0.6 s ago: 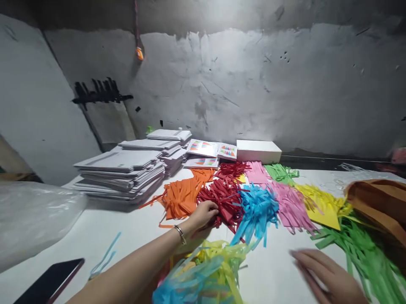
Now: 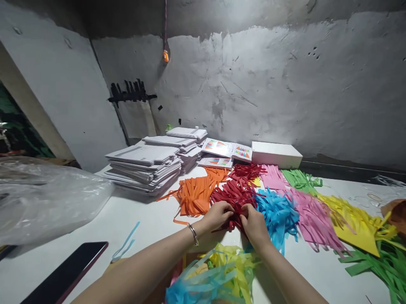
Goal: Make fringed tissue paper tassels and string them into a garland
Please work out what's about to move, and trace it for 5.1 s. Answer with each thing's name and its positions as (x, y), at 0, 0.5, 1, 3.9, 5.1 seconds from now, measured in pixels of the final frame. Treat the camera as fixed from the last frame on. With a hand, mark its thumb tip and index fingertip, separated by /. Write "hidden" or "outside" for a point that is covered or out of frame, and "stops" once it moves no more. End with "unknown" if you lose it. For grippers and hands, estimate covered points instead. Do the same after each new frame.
left hand: (231, 213)/(235, 214) (231, 211)/(234, 214) (231, 213)/(234, 216) (270, 214)/(264, 209) unknown
right hand: (242, 214)/(240, 210) (246, 215)/(242, 212) (239, 216)/(236, 221) outside unknown

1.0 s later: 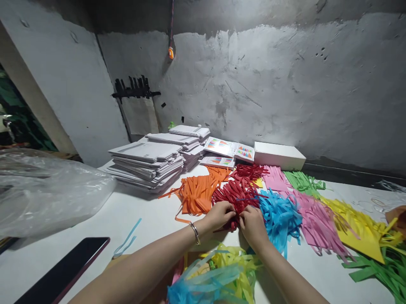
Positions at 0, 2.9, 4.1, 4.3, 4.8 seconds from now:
left hand: (233, 213)/(236, 216) (275, 216)/(268, 210) unknown
right hand: (241, 216)/(238, 221) outside unknown

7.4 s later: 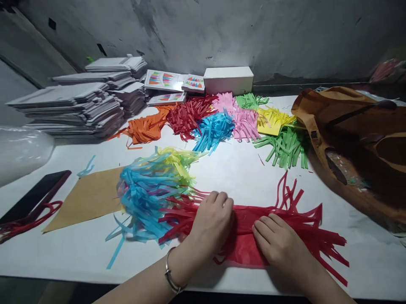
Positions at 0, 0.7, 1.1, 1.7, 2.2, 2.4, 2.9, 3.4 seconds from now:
red fringed tissue tassel: (245, 220) (245, 224) (243, 225) (244, 230) (247, 228) (239, 225) (236, 224) (246, 227)
left hand: (228, 211)/(230, 212) (226, 224)/(225, 231) (228, 217)/(224, 225) (233, 232)/(232, 236) (232, 224)/(229, 226) (229, 226)/(231, 227) (234, 229)/(234, 230) (232, 222)/(232, 227)
right hand: (265, 238)/(253, 236) (266, 227)/(262, 234) (263, 228)/(253, 219) (261, 237)/(254, 241) (265, 219)/(265, 226) (248, 233)/(241, 238) (244, 228)/(239, 237) (265, 224)/(262, 231)

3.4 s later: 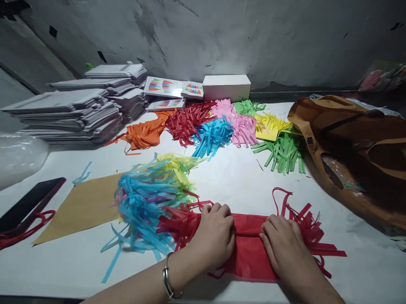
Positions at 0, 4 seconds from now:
left hand: (233, 229)/(233, 234) outside/(380, 203)

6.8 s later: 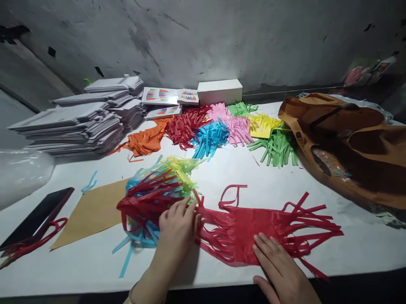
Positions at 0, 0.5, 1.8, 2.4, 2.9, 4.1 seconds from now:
red fringed tissue sheet: (254, 235) (253, 250) (248, 247) (248, 246) (243, 253) (250, 274)
left hand: (202, 217)/(204, 206) (241, 268)/(247, 271) (243, 255)/(247, 258) (226, 237)/(228, 242) (235, 250)/(236, 257) (237, 271)/(237, 280)
right hand: (261, 268)/(252, 248) (276, 277)/(261, 266) (262, 259)/(252, 254) (263, 236)/(261, 238) (255, 254)/(246, 255) (270, 273)/(265, 281)

